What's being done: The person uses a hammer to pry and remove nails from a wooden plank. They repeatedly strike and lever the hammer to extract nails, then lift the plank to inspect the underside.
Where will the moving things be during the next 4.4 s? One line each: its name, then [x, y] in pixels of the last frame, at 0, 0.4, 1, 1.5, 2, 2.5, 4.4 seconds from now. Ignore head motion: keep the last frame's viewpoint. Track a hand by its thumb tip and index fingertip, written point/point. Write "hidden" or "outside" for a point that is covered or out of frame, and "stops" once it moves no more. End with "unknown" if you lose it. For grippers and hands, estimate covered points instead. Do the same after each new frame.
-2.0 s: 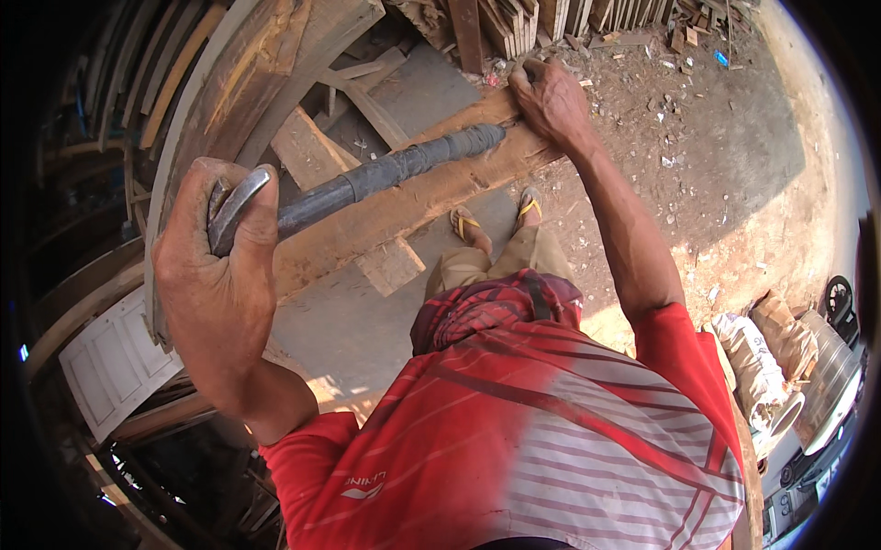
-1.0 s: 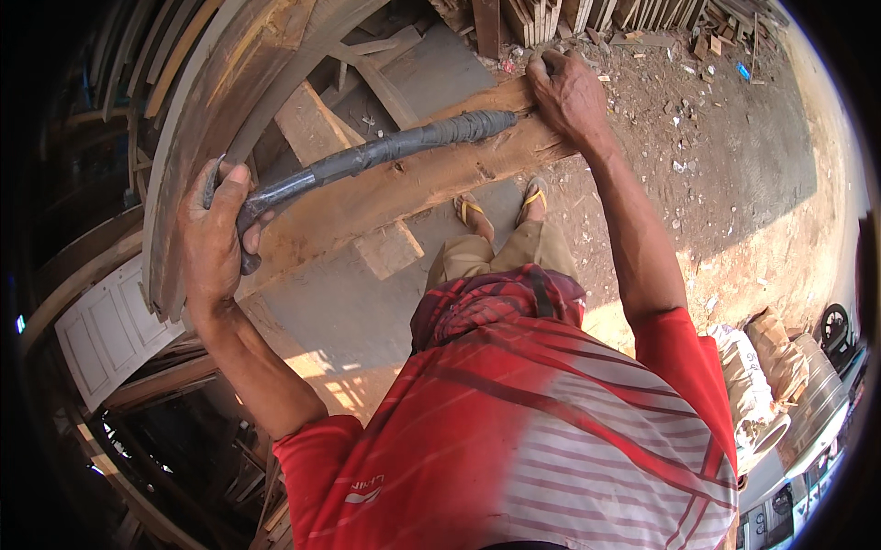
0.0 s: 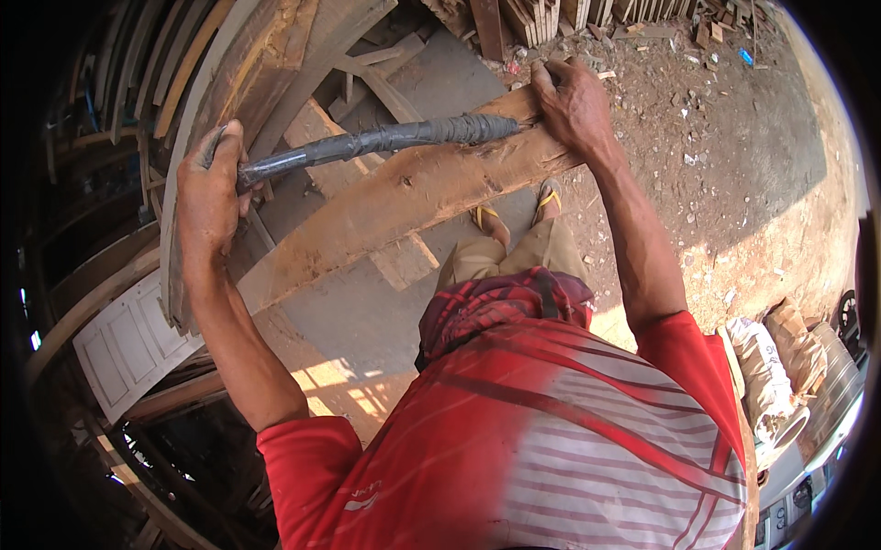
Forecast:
claw hammer with black wrapped handle: [361, 143] [376, 144] [384, 134] [396, 136] [385, 130] [327, 164] [351, 177]
long curved wooden plank with nails: [379, 209] [381, 208] [385, 204] [394, 200] [381, 205] [382, 204] [385, 213]
left hand: [238, 124]/[241, 164] [267, 131]/[270, 162] [281, 114]/[280, 139] [303, 113]/[300, 133] [296, 115]/[294, 134] [233, 197]/[247, 214] [250, 179]/[265, 201]
right hand: [536, 68]/[543, 68] [532, 72]/[542, 71] [531, 74]/[543, 74] [531, 77]/[543, 77] [533, 72]/[546, 71] [538, 67]/[550, 66] [545, 72]/[558, 78]

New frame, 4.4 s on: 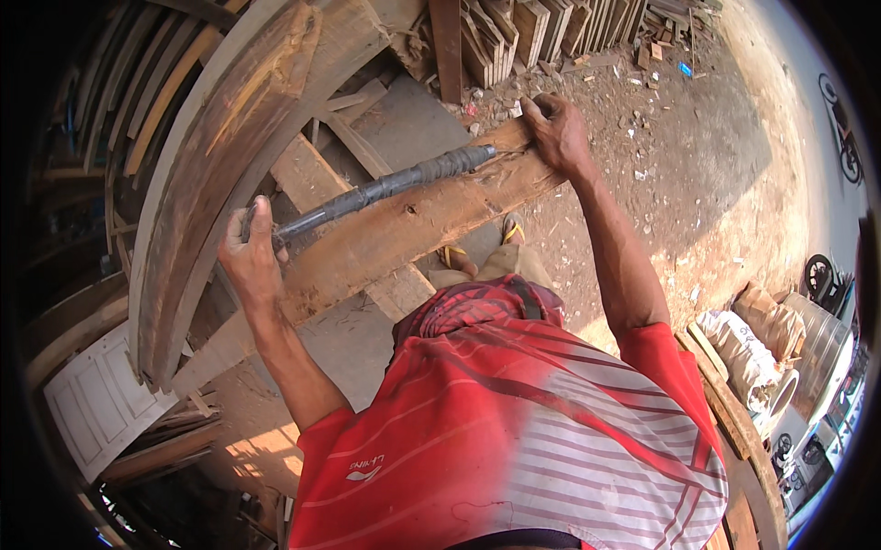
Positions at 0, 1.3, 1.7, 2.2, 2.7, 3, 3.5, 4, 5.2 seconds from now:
claw hammer with black wrapped handle: [361, 197] [370, 167] [374, 168] [383, 168] [388, 172] [392, 176] [393, 171] [391, 174] [385, 157]
long curved wooden plank with nails: [379, 241] [381, 223] [379, 225] [385, 215] [383, 212] [383, 211] [380, 205] [380, 211] [385, 232]
left hand: [259, 194]/[270, 221] [265, 146]/[268, 182] [271, 146]/[273, 182] [285, 140]/[284, 172] [284, 147]/[287, 176] [291, 147]/[293, 173] [295, 138]/[299, 156] [302, 147]/[298, 161] [297, 142]/[281, 161]

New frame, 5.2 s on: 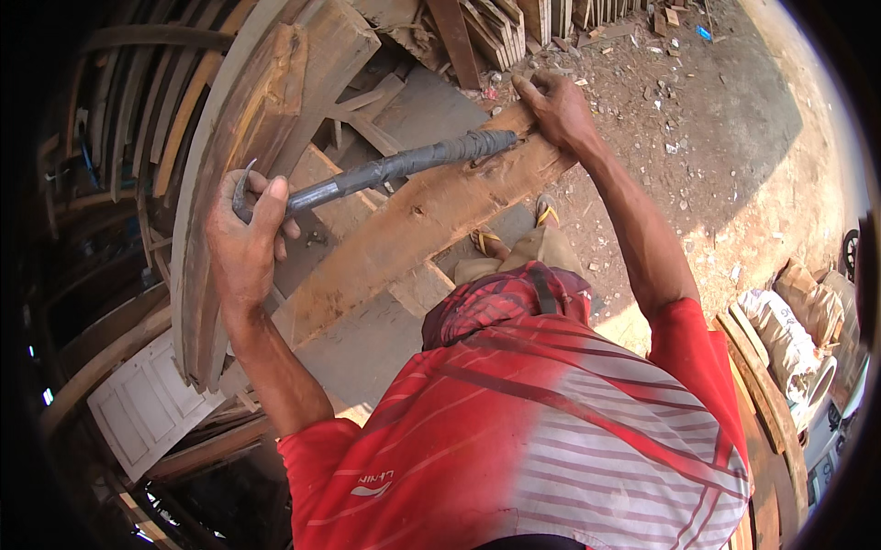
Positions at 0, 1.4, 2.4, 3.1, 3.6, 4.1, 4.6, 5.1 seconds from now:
claw hammer with black wrapped handle: [372, 173] [399, 166] [429, 172] [236, 102] [567, 112] [585, 167] [608, 139] [603, 160]
long curved wooden plank with nails: [385, 243] [397, 247] [403, 253] [346, 440] [366, 253] [357, 268] stops
left hand: [282, 175]/[276, 190] [299, 169]/[328, 188] [453, 101]/[463, 166] [153, 224]/[349, 158] [448, 232]/[388, 173] [456, 239]/[401, 175] stops
right hand: [517, 80]/[530, 91] [513, 80]/[526, 84] [511, 79]/[522, 82] [465, 136]/[463, 78] [601, 196]/[622, 174] [623, 227]/[647, 214] [647, 205]/[673, 207] [637, 225]/[655, 217]

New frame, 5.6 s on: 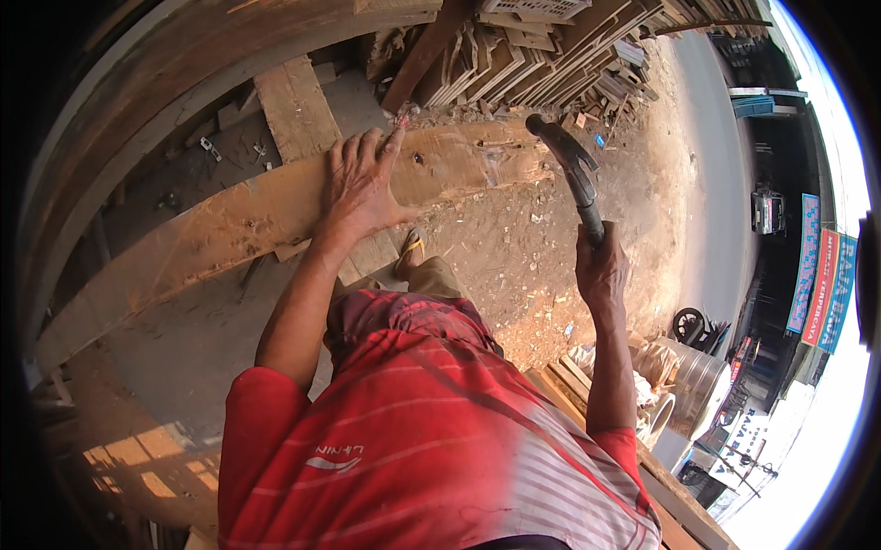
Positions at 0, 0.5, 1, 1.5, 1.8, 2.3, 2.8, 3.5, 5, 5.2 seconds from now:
claw hammer with black wrapped handle: [584, 197] [540, 194] [525, 187] [520, 189] [557, 216] [547, 202] [506, 234] [532, 251] [574, 196] [576, 196]
long curved wooden plank with nails: [268, 213] [231, 212] [228, 236] [282, 205] [286, 203] [276, 205] [290, 203] [275, 195] [322, 249] [309, 253]
left hand: [407, 209]/[398, 126] [412, 211]/[396, 128] [406, 216]/[389, 131] [392, 219]/[384, 130] [392, 217]/[386, 131] [401, 214]/[390, 131] [395, 188]/[368, 155] [396, 185]/[376, 136] [399, 263]/[401, 211] [401, 260]/[400, 209]
right hand: [579, 232]/[592, 230] [521, 219]/[528, 218] [508, 208]/[513, 203] [516, 222]/[518, 225] [533, 231]/[537, 228] [530, 228]/[534, 230] [495, 268]/[499, 274] [509, 275]/[509, 283] [564, 203]/[551, 213] [560, 199]/[549, 206]

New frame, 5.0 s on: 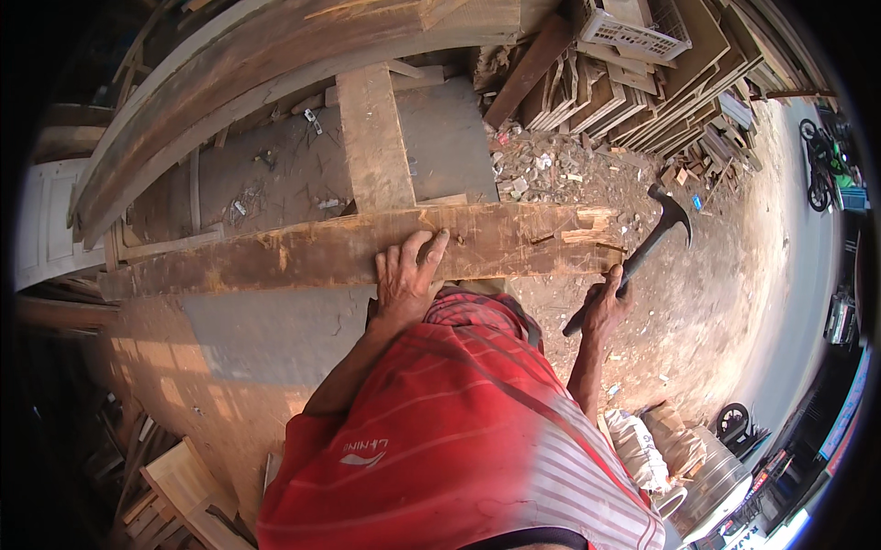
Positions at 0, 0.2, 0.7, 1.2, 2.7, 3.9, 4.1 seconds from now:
claw hammer with black wrapped handle: [633, 261] [635, 261] [640, 254] [644, 268] [575, 313] [216, 276] [209, 269]
long curved wooden plank with nails: [369, 249] [358, 249] [302, 259] [275, 265] [284, 219] [191, 244] [191, 244]
left hand: [437, 282]/[444, 235] [440, 280]/[445, 234] [282, 311]/[297, 305] [215, 278]/[239, 265] [200, 260]/[228, 258] [252, 351]/[255, 353] [219, 334]/[229, 336]
right hand: [619, 266]/[606, 273] [617, 261]/[607, 265] [625, 256]/[619, 258] [639, 262]/[634, 264] [559, 306]/[549, 304] [216, 300]/[232, 295] [210, 294]/[226, 289]

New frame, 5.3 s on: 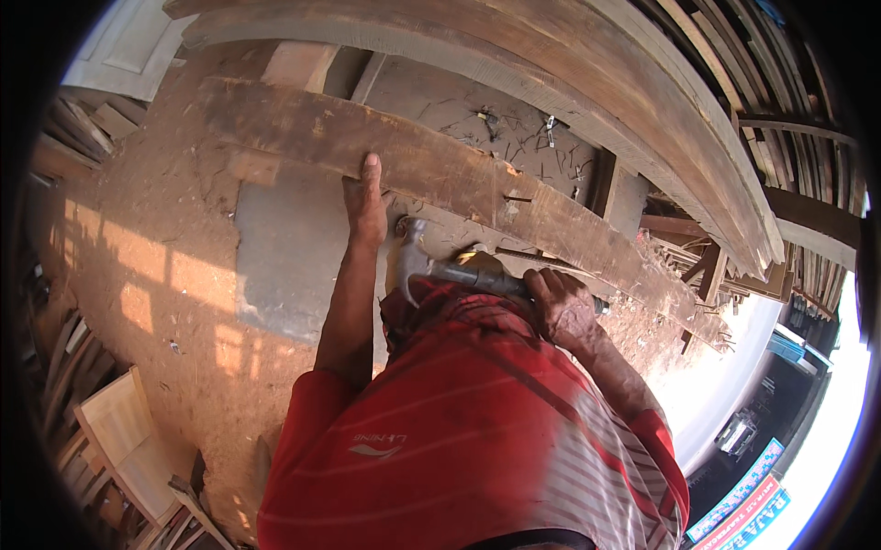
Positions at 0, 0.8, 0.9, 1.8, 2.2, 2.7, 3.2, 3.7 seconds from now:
claw hammer with black wrapped handle: [475, 278] [517, 225] [482, 258] [659, 226] [613, 194] [629, 202] [615, 173] [508, 132]
right hand: [525, 299]/[531, 282] [525, 271]/[548, 269] [507, 296]/[530, 282] [604, 263]/[599, 252] [604, 229]/[611, 230] [649, 235]/[614, 198] [634, 150]/[628, 151] [466, 164]/[475, 138]

